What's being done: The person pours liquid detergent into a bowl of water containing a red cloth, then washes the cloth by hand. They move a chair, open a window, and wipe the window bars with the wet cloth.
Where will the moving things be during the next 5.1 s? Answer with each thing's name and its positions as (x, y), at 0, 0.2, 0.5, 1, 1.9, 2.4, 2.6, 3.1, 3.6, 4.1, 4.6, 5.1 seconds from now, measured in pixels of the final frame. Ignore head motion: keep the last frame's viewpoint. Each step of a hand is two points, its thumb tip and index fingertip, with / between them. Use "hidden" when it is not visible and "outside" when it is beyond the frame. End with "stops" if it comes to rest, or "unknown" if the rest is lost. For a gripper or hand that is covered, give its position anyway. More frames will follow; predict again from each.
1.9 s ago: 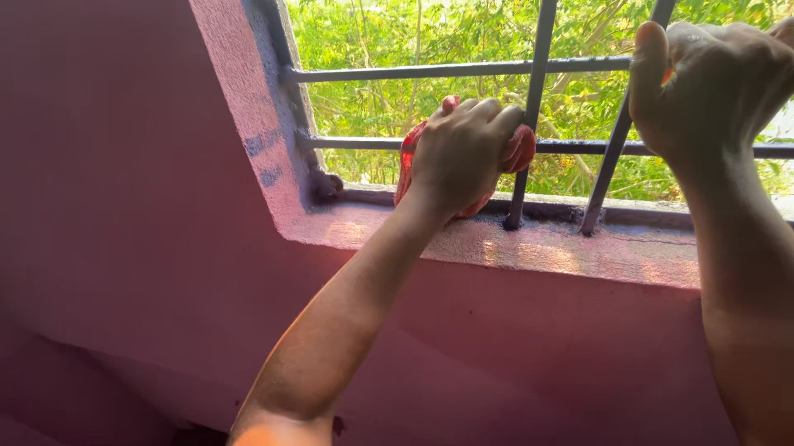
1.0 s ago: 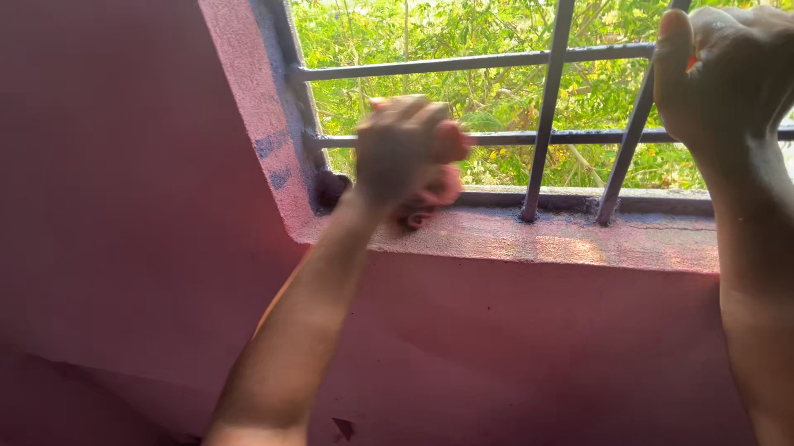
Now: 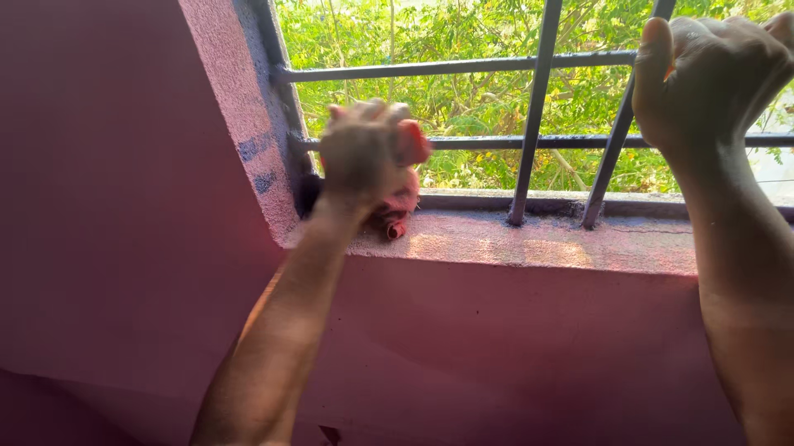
red cloth: (392, 168) (464, 154) (418, 169) (470, 154) outside outside outside outside outside (769, 163) outside outside
left hand: (419, 146)/(408, 122) (501, 135)/(506, 125) (443, 148)/(435, 118) (511, 151)/(517, 97) (761, 44)/outside (740, 65)/(693, 56) (723, 70)/(697, 59) (733, 55)/(697, 54) (717, 57)/(695, 51) (739, 63)/(707, 51) (737, 57)/(707, 56) (744, 70)/(706, 50)
right hand: (662, 50)/(677, 85) (660, 50)/(670, 84) (667, 50)/(674, 78) (652, 48)/(657, 59) outside outside (792, 78)/outside outside (771, 170)/outside (637, 162)/(672, 135) (755, 143)/(790, 110) (751, 158)/(792, 111)

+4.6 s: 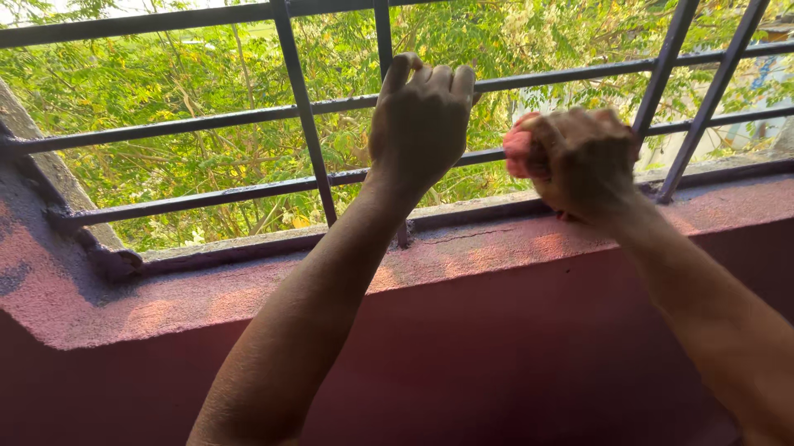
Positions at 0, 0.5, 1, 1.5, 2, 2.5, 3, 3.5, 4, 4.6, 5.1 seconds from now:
red cloth: (551, 156) (545, 161) (502, 170) (564, 153) (542, 150) outside (721, 72) (703, 81) (711, 96) (703, 137) (652, 159)
left hand: (474, 92)/(456, 92) (477, 103)/(451, 88) (492, 105)/(467, 84) (477, 94)/(452, 85) (522, 81)/(485, 95) (551, 76)/(505, 109) (610, 63)/(562, 102) (672, 49)/(611, 80) (671, 48)/(611, 82) (664, 51)/(611, 82) (679, 55)/(609, 80)
right hand: (512, 155)/(524, 128) (515, 166)/(525, 129) (413, 188)/(424, 154) (547, 164)/(550, 130) (523, 182)/(513, 141) outside (661, 136)/(675, 68) (666, 48)/(674, 33) (660, 70)/(675, 40) (657, 161)/(667, 110) (625, 148)/(643, 144)

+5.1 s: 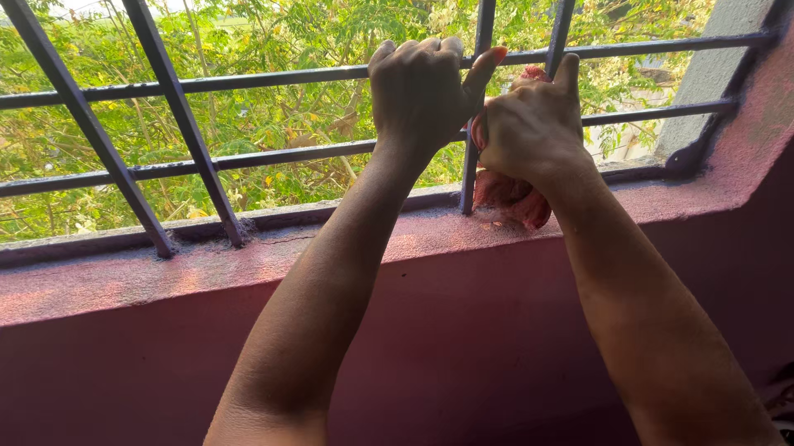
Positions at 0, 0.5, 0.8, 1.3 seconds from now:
red cloth: (516, 161) (526, 134) (518, 144) (555, 167)
left hand: (500, 52)/(447, 77) (498, 53)/(451, 73) (497, 70)/(449, 64) (482, 161)/(467, 100)
right hand: (490, 149)/(507, 146) (480, 172)/(495, 101) (479, 120)/(484, 110) (583, 183)/(555, 163)

